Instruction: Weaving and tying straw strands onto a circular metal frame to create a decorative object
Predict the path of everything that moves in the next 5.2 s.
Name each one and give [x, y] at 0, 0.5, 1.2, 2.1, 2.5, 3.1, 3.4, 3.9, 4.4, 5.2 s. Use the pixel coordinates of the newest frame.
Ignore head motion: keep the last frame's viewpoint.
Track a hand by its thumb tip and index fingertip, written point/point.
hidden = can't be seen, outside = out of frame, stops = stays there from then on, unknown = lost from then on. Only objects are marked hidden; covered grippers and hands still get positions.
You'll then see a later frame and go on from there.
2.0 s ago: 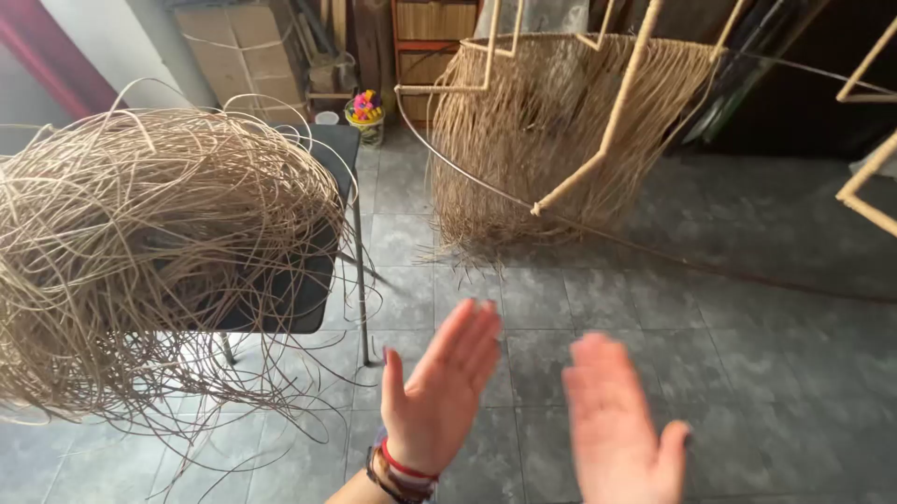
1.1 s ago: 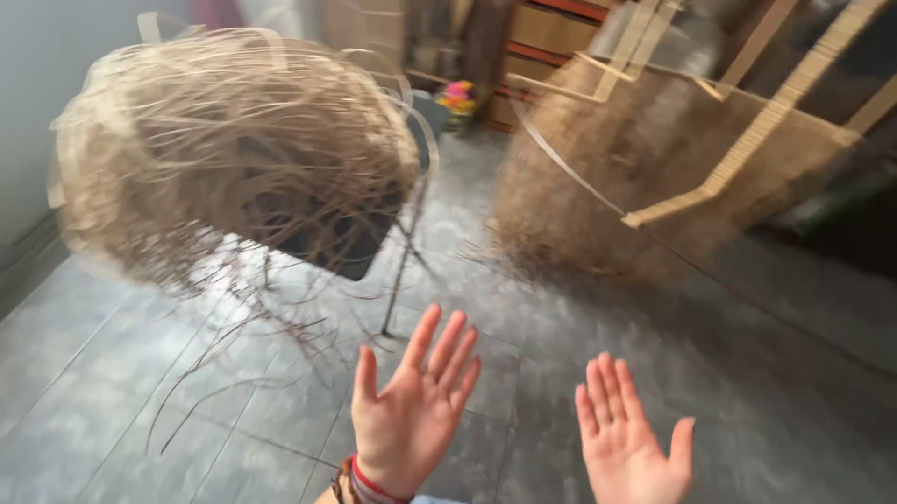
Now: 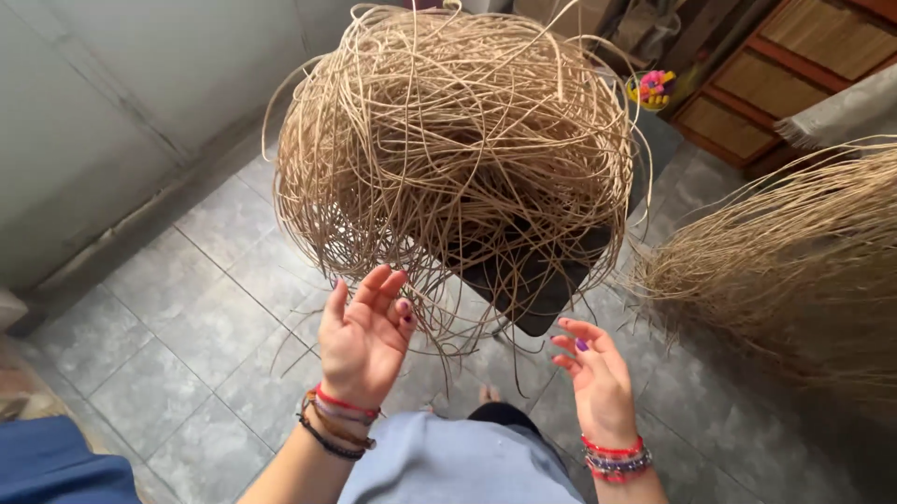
tangled bundle of straw: [451, 154] [451, 154] [451, 154] [451, 154] [451, 154] [451, 154] [460, 141] [469, 106] stops
single straw strand: hidden hidden [593, 230] [578, 226] [584, 238] [562, 211] [611, 219] [550, 201] [540, 194] [561, 224]
left hand: [343, 280]/[384, 272] [444, 236]/[481, 237] [553, 156]/[593, 149] [583, 175]/[613, 170] [550, 158]/[582, 156] [551, 158]/[597, 162] [457, 129]/[478, 123] [540, 180]/[556, 187] [508, 156]/[534, 177] [458, 153]/[480, 156]
right hand: [580, 347]/[571, 327] [526, 265]/[539, 227] [628, 248]/[631, 276] [574, 245]/[575, 246] [614, 264]/[600, 254] [571, 237]/[558, 226] [642, 237]/[633, 253] [563, 213]/[557, 228] [544, 213]/[539, 196] [591, 244]/[583, 248]

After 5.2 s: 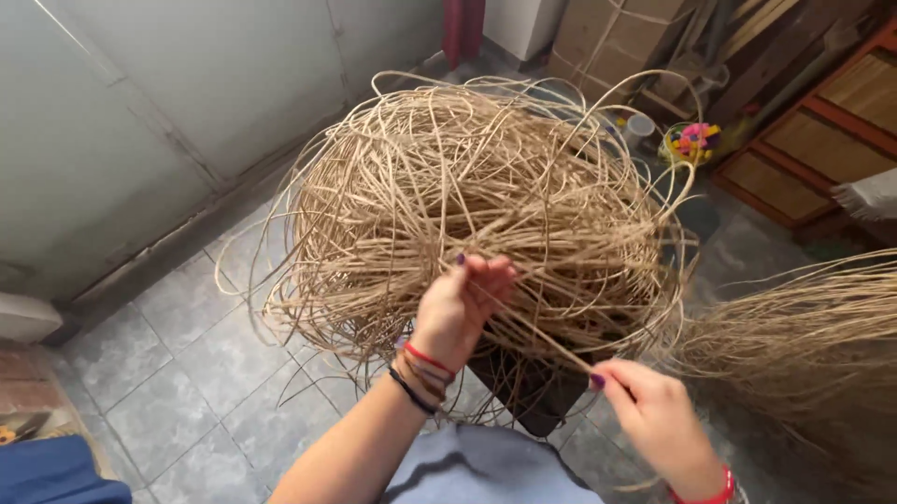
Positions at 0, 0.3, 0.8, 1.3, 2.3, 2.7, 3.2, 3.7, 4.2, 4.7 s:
tangled bundle of straw: [469, 224] [477, 228] [479, 219] [470, 224] [470, 226] [472, 229] [467, 230] [484, 230] [455, 190] [449, 179]
single straw strand: [568, 354] [529, 310] [511, 294] [526, 296] [581, 348] [560, 328] hidden hidden hidden hidden
left hand: [462, 261]/[484, 268] [500, 276]/[536, 283] [474, 249]/[511, 250] [497, 255]/[537, 252] [489, 272]/[559, 253] [517, 290]/[535, 289] [495, 228]/[504, 243] [421, 189]/[432, 197] [464, 204]/[454, 214] [375, 137]/[372, 137]
right hand: [600, 380]/[592, 379] [547, 321]/[536, 313] [537, 318]/[527, 314] [544, 324]/[538, 306] [615, 385]/[604, 378] [594, 344]/[578, 338] [543, 299]/[531, 278] [553, 268]/[544, 229] [496, 260]/[514, 220] [528, 250]/[540, 197]

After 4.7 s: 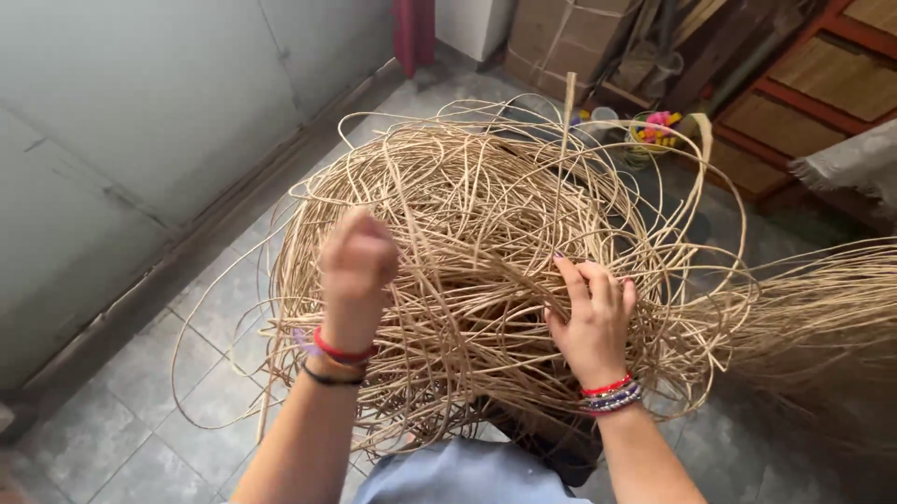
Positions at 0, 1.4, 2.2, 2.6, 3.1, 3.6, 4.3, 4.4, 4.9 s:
tangled bundle of straw: [469, 273] [484, 267] [485, 272] [490, 275] [487, 274] [481, 271] [499, 267] [496, 274] [473, 281]
left hand: [385, 248]/[381, 248] [475, 294]/[467, 306] [497, 281]/[495, 285] [490, 272]/[481, 276] [630, 291]/[639, 279] [666, 276]/[659, 275] [657, 257]/[666, 253] [615, 266]/[646, 247] [443, 327]/[431, 310]
right hand: [547, 311]/[557, 259] [594, 285]/[603, 300] [653, 284]/[649, 285] [649, 280]/[652, 278] [643, 287]/[643, 286] [637, 295]/[640, 291] [674, 292]/[654, 286] [677, 293]/[661, 288] [676, 320]/[668, 322]

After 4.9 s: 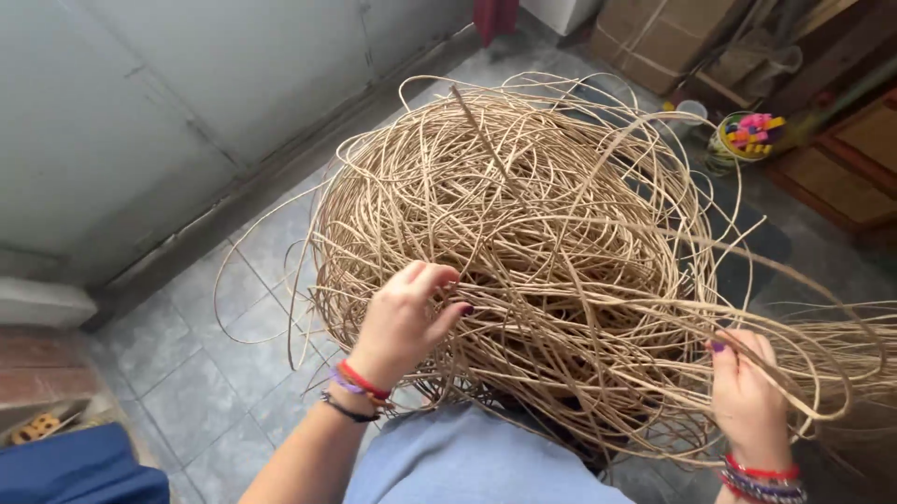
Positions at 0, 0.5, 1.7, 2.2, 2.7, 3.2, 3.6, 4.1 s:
tangled bundle of straw: [505, 259] [505, 256] [495, 252] [498, 250] [487, 261] [485, 248] [477, 244] [476, 251]
left hand: [464, 299]/[455, 280] [474, 270]/[463, 265] [713, 381]/[747, 386] [695, 349]/[723, 369] [691, 346]/[711, 366] [723, 392]/[760, 418] [715, 352]/[763, 367] [778, 385]/[822, 400]
right hand: [721, 340]/[712, 341] [792, 448]/[760, 434] [731, 442]/[719, 414] [727, 437]/[709, 423] [706, 443]/[704, 418] [704, 452]/[719, 434] [732, 482]/[746, 460] [742, 438]/[750, 406]

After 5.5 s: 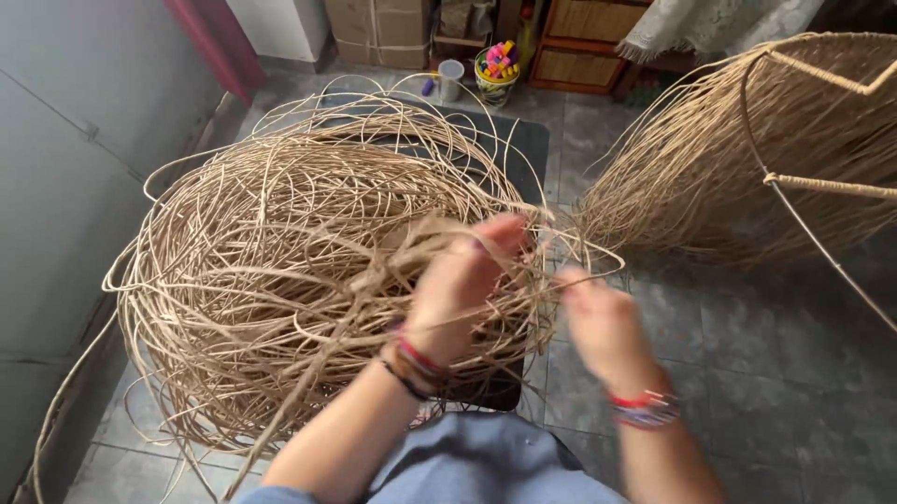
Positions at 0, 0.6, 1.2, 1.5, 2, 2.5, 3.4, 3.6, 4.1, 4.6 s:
tangled bundle of straw: [320, 287] [320, 286] [310, 284] [376, 249] stops
single straw strand: hidden hidden [606, 296] [615, 312] [730, 462] outside outside outside outside outside
left hand: [478, 237]/[514, 217] [474, 235]/[495, 208] [505, 289]/[513, 265] [560, 365]/[591, 366] [645, 471]/outside outside outside outside outside outside
right hand: [569, 297]/[554, 284] [594, 311]/[581, 305] [634, 310]/[621, 308] [660, 340]/[649, 336] [735, 489]/[704, 481] outside outside outside outside outside

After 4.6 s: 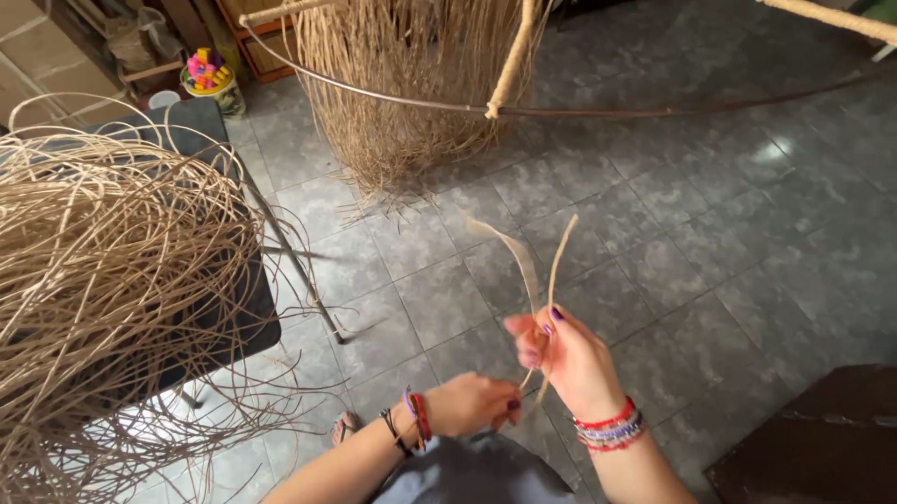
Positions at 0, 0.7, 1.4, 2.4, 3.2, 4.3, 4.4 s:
single straw strand: [538, 322] [550, 299] [523, 334] [550, 336] [598, 320] [523, 325] [515, 329]
left hand: [510, 400]/[517, 411] [508, 367]/[516, 386] [462, 302]/[502, 288] [419, 291]/[449, 318] [391, 341]/[388, 281] [446, 339]/[450, 335] [431, 336]/[437, 327]
right hand: [553, 320]/[539, 334] [557, 312]/[542, 324] [545, 358]/[530, 361] [609, 364]/[592, 372] [654, 350]/[644, 346] [592, 338]/[579, 338] [601, 337]/[585, 339]

